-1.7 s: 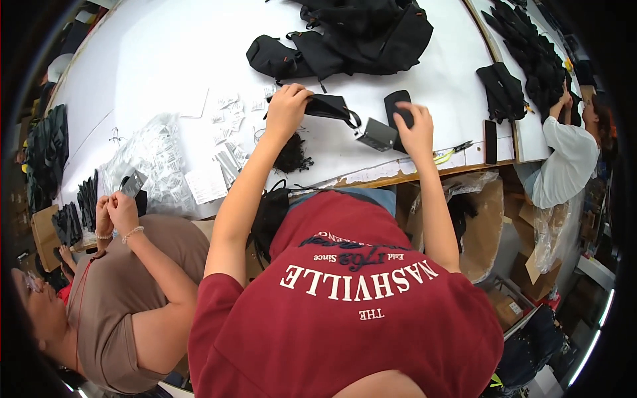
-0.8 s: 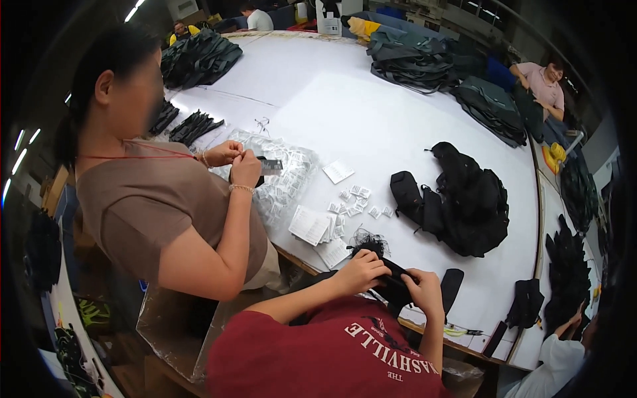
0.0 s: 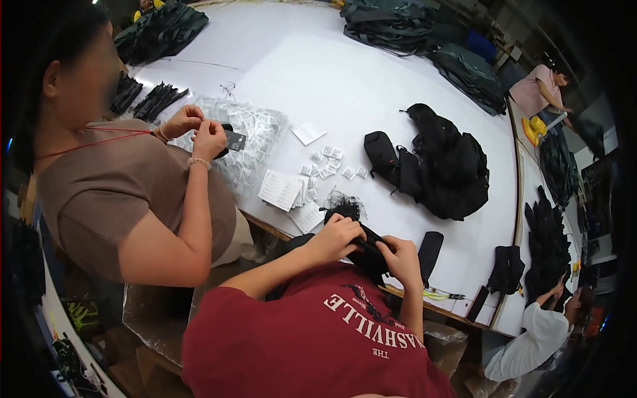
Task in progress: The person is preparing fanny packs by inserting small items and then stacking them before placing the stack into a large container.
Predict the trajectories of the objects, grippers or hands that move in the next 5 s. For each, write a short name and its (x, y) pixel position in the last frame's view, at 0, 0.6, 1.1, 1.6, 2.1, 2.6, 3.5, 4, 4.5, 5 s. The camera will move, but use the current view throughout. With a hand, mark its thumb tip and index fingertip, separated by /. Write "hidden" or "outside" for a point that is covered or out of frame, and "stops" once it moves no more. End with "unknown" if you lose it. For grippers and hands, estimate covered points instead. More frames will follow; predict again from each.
black zip pouch: (368, 253) (364, 256) (352, 242) (330, 252) (349, 251) (350, 254) (366, 257) (358, 251) (379, 240) (376, 225)
grey hang tag: hidden hidden (390, 265) (371, 281) (416, 211) (401, 204) hidden hidden hidden hidden
left hand: (357, 249)/(360, 241) (355, 255)/(354, 247) (339, 248)/(336, 238) (324, 253)/(320, 249) (340, 253)/(336, 246) (343, 255)/(338, 247) (352, 250)/(356, 243) (361, 213)/(362, 211) (326, 171)/(323, 164) (372, 214)/(368, 189)
right hand: (378, 245)/(379, 243) (377, 246)/(376, 247) (379, 266)/(384, 255) (371, 289)/(372, 280) (422, 213)/(411, 214) (406, 204)/(396, 220) (368, 248)/(373, 251) (369, 268)/(373, 265) (388, 261)/(390, 258) (386, 250)/(387, 242)

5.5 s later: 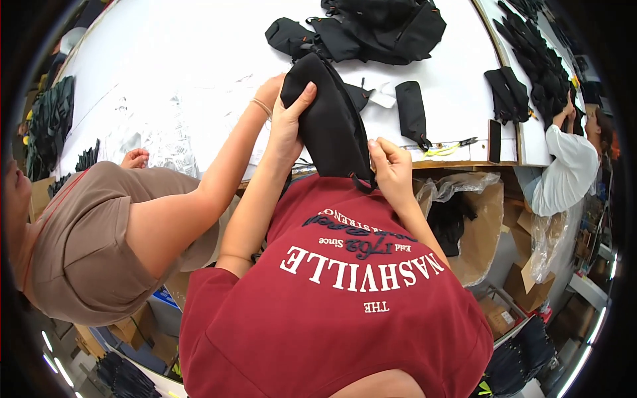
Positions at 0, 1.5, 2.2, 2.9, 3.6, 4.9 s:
black zip pouch: (328, 119) (335, 105) (342, 146) (423, 113) (429, 112) (429, 112)
grey hang tag: hidden hidden hidden hidden (263, 139) (273, 223)
left hand: (310, 86)/(315, 80) (302, 101)/(286, 67) (305, 130)/(305, 117) (230, 145)/(191, 141) (265, 149)/(231, 123) (285, 228)/(269, 214)
right hand: (374, 140)/(376, 158) (378, 121)/(366, 108) (379, 147)/(380, 129) (429, 143)/(435, 126) (306, 105)/(307, 104) (234, 91)/(235, 79)

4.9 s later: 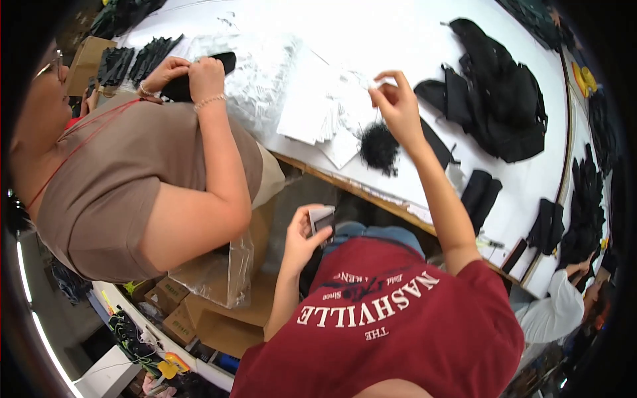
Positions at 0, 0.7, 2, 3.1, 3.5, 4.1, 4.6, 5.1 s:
black zip pouch: (435, 144) (435, 144) (435, 144) (422, 154) (429, 163) (452, 199) (438, 181) (468, 223)
grey hang tag: (321, 220) (340, 188) (396, 197) (428, 203) hidden hidden hidden hidden
grey hang tag: (455, 177) (455, 177) (455, 177) (455, 177) (459, 192) (476, 189) (471, 174) (488, 197)
thin black tag string: (360, 85) (363, 152) (405, 182) (435, 199) hidden hidden hidden hidden
left hand: (330, 231)/(321, 210) (346, 187)/(333, 163) (387, 196)/(390, 187) (410, 142)/(417, 135) (406, 158)/(409, 158) (463, 202)/(460, 195) (396, 151)/(385, 151) (441, 229)/(460, 224)
right hand: (370, 92)/(377, 82) (369, 172)/(378, 151) (409, 190)/(409, 182) (435, 197)/(433, 197) (449, 180)/(454, 171) (459, 209)/(465, 199) (469, 202)/(478, 197) (490, 240)/(497, 239)

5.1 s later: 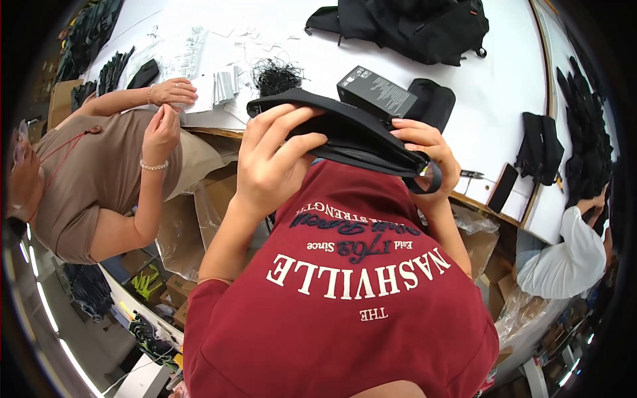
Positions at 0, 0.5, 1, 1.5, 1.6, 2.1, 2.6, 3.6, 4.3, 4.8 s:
black zip pouch: (338, 131) (332, 148) (273, 101) (179, 66) (179, 68) (194, 79) (213, 69) (336, 105) stops
grey hang tag: (376, 94) (388, 127) (445, 147) (316, 12) (309, 13) (355, 36) (393, 48) (400, 163) (382, 151) (387, 162)
left hand: (305, 149)/(315, 134) (309, 166)/(315, 160) (259, 126)/(263, 121) (179, 91)/(179, 87) (176, 99)/(175, 92) (183, 110)/(184, 104) (201, 100)/(203, 92) (390, 142)/(390, 135) (382, 139)/(379, 136) (382, 145)/(379, 142)
right hand: (398, 152)/(410, 149) (399, 166)/(391, 128) (427, 129)/(432, 122) (300, 22)/(309, 12) (294, 25)/(303, 12) (331, 42)/(348, 25) (361, 47)/(372, 35) (402, 140)/(401, 135) (390, 143)/(398, 138) (389, 147)/(390, 149)

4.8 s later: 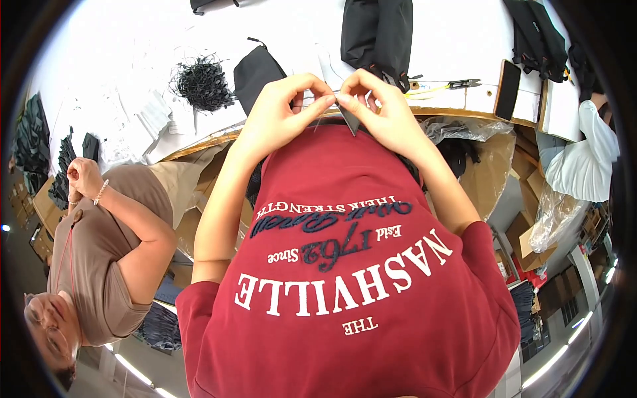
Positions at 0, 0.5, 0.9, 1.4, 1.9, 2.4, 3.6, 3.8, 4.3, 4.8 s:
black zip pouch: (259, 76) (283, 87) (297, 77) (299, 73) (300, 89) (299, 83) (252, 85) (257, 96) (252, 111) (229, 127)
grey hang tag: (349, 115) (341, 104) (341, 111) (337, 108) (331, 123) (334, 121) (333, 51) hidden hidden hidden
left hand: (332, 102)/(328, 98) (328, 134)/(310, 147) (310, 128)/(299, 146) (324, 148)/(310, 147) (329, 149)/(291, 148) (292, 116)/(271, 136) (221, 112)/(220, 106) (222, 132)/(223, 125) (245, 206)/(247, 203) (234, 235)/(239, 247)
right hand: (342, 101)/(346, 99) (335, 142)/(340, 140) (334, 138)/(339, 141) (330, 149)/(334, 143) (333, 151)/(340, 151) (340, 129)/(347, 138) (294, 30)/(295, 35) (272, 41)/(273, 24) (303, 102)/(286, 65) (394, 293)/(369, 348)

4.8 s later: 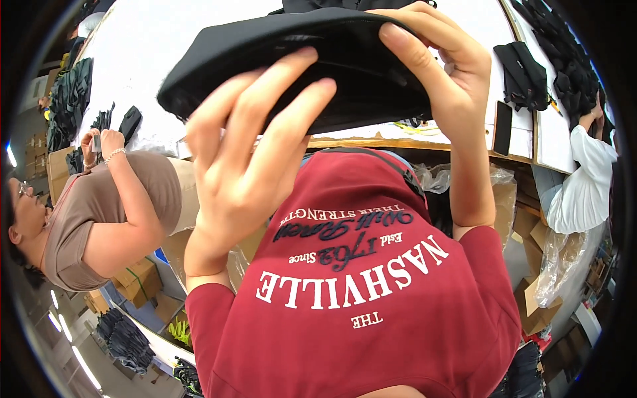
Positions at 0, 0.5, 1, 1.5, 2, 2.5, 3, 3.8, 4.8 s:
black zip pouch: (408, 59) (408, 59) (408, 59) (408, 59) (408, 59) (408, 59) (408, 59) (407, 66) (419, 44)
black zip pouch: (385, 42) (385, 42) (385, 42) (385, 42) (385, 42) (385, 42) (385, 42) (397, 53) (401, 27)
black zip pouch: (304, 70) (269, 88) (337, 96) (344, 102) (314, 82) (344, 94) (388, 101) (424, 73) (443, 62)
left hand: (289, 122)/(312, 84) (238, 76)/(259, 55) (322, 75)/(335, 62) (329, 56)/(346, 54) (283, 36)/(301, 26) (299, 73)/(311, 72) (345, 77)/(344, 69) (398, 91)/(376, 67) (338, 23)/(329, 14)
right hand: (413, 57)/(404, 35) (331, 100)/(328, 87) (359, 28)/(353, 15) (367, 35)/(359, 20) (340, 118)/(343, 112) (341, 143)/(337, 91) (390, 132)/(389, 99) (421, 89)/(430, 81) (409, 9)/(422, 9)

